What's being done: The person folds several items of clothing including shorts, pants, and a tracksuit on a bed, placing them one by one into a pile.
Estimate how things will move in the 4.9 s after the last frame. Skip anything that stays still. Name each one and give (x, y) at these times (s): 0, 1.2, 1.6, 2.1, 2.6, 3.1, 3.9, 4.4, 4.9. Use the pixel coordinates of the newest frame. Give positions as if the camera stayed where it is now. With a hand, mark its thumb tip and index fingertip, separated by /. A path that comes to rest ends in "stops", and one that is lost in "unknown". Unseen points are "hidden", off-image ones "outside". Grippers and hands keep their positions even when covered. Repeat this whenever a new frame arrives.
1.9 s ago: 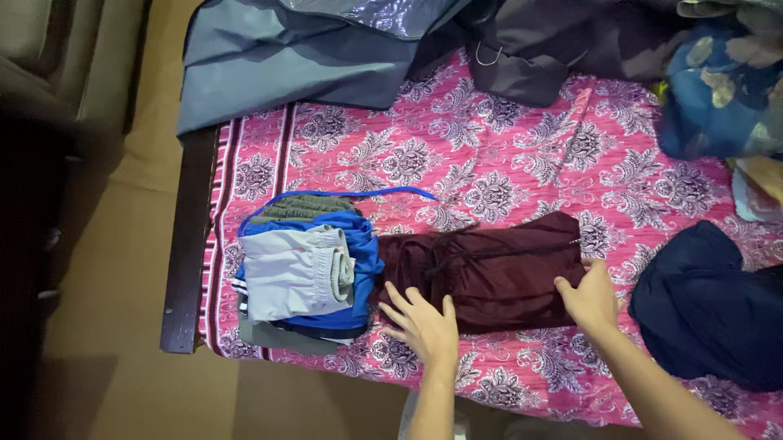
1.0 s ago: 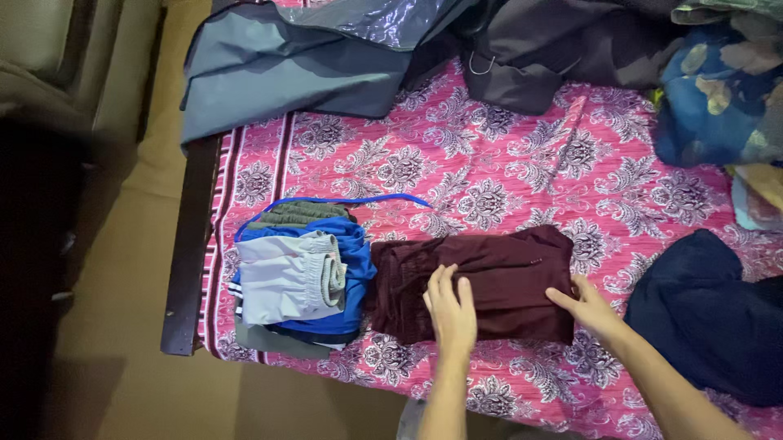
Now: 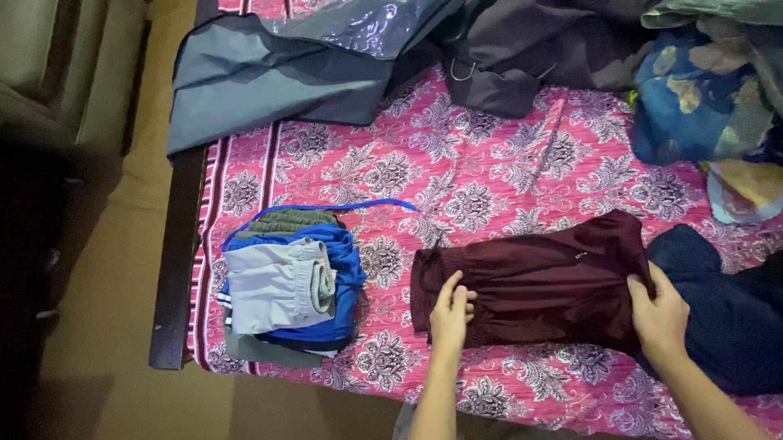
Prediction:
maroon pants: (529, 288) (454, 281) (465, 292) (468, 295) (452, 287) (324, 251) (279, 292) (291, 302) (291, 302)
left hand: (461, 287)/(460, 274) (420, 294)/(412, 296) (442, 307)/(399, 296) (437, 289)/(403, 294) (422, 295)/(409, 283) (273, 267)/(254, 259) (299, 285)/(267, 261) (321, 278)/(281, 254) (323, 279)/(283, 254)
right hand: (633, 280)/(643, 265) (452, 295)/(454, 275) (490, 320)/(517, 310) (509, 285)/(537, 275) (484, 270)/(485, 254) (357, 231)/(363, 197) (322, 278)/(311, 246) (336, 301)/(312, 267) (395, 295)/(375, 253)

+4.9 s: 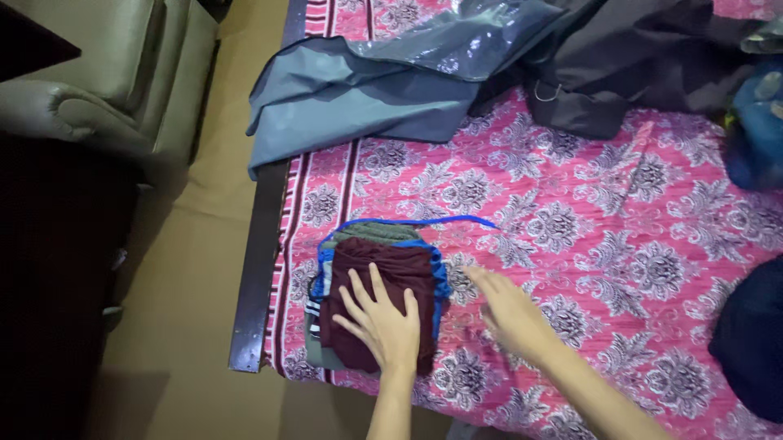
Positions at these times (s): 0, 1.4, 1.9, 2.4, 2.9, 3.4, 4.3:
navy track pants with red stripes: (751, 342) outside outside (699, 337) (672, 335) (656, 331) (631, 324)
left hand: (411, 292)/(373, 264) outside outside/(771, 335) (584, 310)/(543, 301) (548, 318)/(525, 308) (578, 315)/(518, 289) (502, 342)/(466, 320)
right hand: (488, 312)/(468, 268) outside outside (782, 377)/outside (773, 338)/(772, 332) (676, 297)/(678, 290) (579, 332)/(591, 315)

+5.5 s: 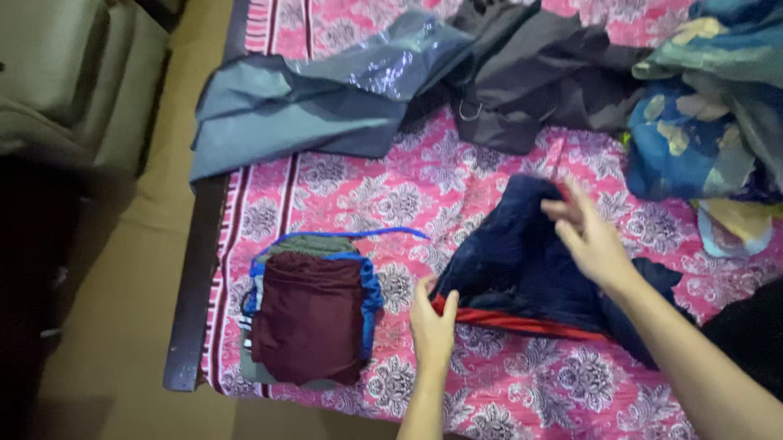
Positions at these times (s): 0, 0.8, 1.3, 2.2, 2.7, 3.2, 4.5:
navy track pants with red stripes: (538, 275) (552, 281) (548, 286) (569, 269) (547, 256) (543, 247) (544, 280)
left hand: (453, 293)/(430, 278) (457, 292)/(442, 288) (451, 317)/(434, 310) (454, 285)/(438, 277) (471, 239)/(452, 239) (442, 222)/(430, 227) (433, 272)/(417, 270)
right hand: (563, 220)/(569, 180) (600, 327)/(597, 317) (630, 304)/(637, 302) (638, 283)/(641, 251) (548, 281)/(538, 247) (561, 294)/(558, 271) (464, 292)/(448, 259)

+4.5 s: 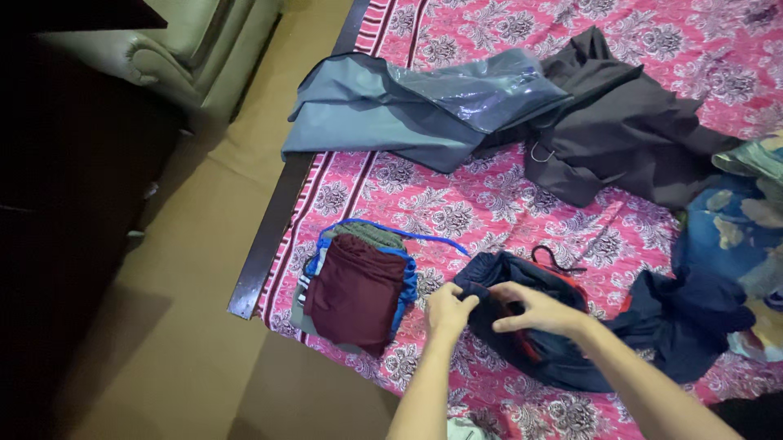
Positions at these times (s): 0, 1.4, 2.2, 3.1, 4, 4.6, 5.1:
navy track pants with red stripes: (581, 342) (593, 313) (722, 421) outside (696, 347) (721, 377) outside
left hand: (475, 300)/(459, 292) (486, 247)/(498, 222) (688, 371)/(641, 323) (633, 319)/(670, 229) (782, 185)/(648, 168) outside outside
right hand: (500, 328)/(492, 292) (556, 251)/(532, 241) outside/(762, 302) outside outside outside outside

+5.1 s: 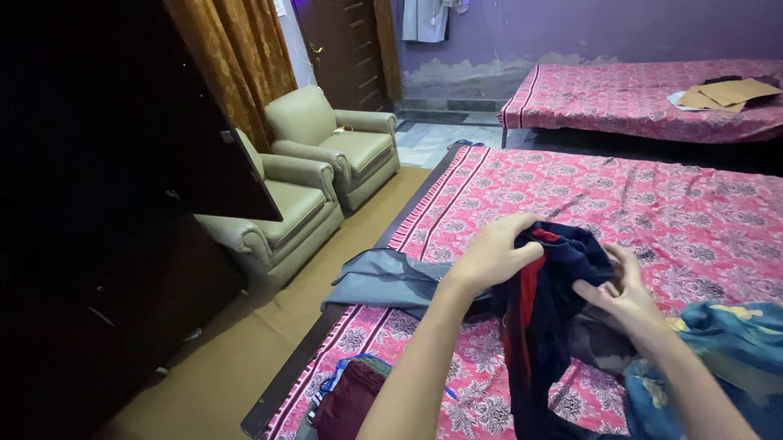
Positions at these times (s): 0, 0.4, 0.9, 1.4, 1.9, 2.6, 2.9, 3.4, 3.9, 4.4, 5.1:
navy track pants with red stripes: (542, 318) (566, 305) (578, 274) (553, 252) (528, 258) (507, 274) (514, 248) (524, 209) (515, 204) (509, 199) (571, 200)
left hand: (536, 247)/(536, 224) (524, 209)/(511, 186) (510, 143)/(507, 121) (528, 134)/(501, 85) (499, 152)/(481, 108) (482, 218)/(472, 177) (483, 172)/(480, 144) (485, 114)/(486, 85) (499, 72)/(501, 51) (491, 56)/(493, 41) (490, 54)/(479, 27)
right hand: (582, 282)/(603, 256) (606, 217)/(610, 199) (618, 159)/(635, 134) (599, 122)/(606, 107) (564, 149)/(564, 126) (533, 188)/(531, 164) (542, 159)/(541, 144) (563, 112)/(569, 91) (582, 111)/(562, 113) (517, 223)/(518, 198) (616, 186)/(619, 177)

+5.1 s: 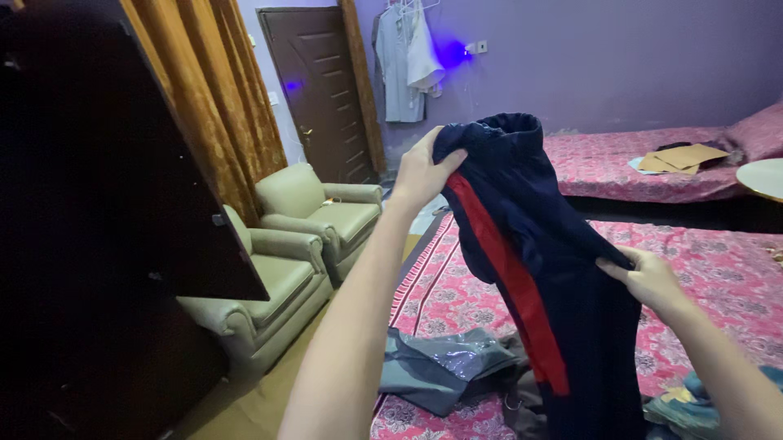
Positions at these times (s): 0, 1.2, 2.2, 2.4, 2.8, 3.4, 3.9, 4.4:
navy track pants with red stripes: (557, 281) (651, 329) (491, 410) (431, 421) (415, 394) (411, 380) (414, 394) outside
left hand: (462, 154)/(450, 131) (571, 190)/(555, 178) (424, 343)/(404, 333) (395, 340)/(381, 336) (378, 329)/(363, 332) (363, 317)/(349, 316) (345, 340)/(332, 333) (317, 375)/(309, 365)
right hand: (598, 263)/(599, 252) (730, 320)/(710, 319) (549, 414)/(554, 399) (521, 407)/(517, 392) outside/(441, 405) (445, 414)/(450, 405) (460, 411)/(463, 397) outside

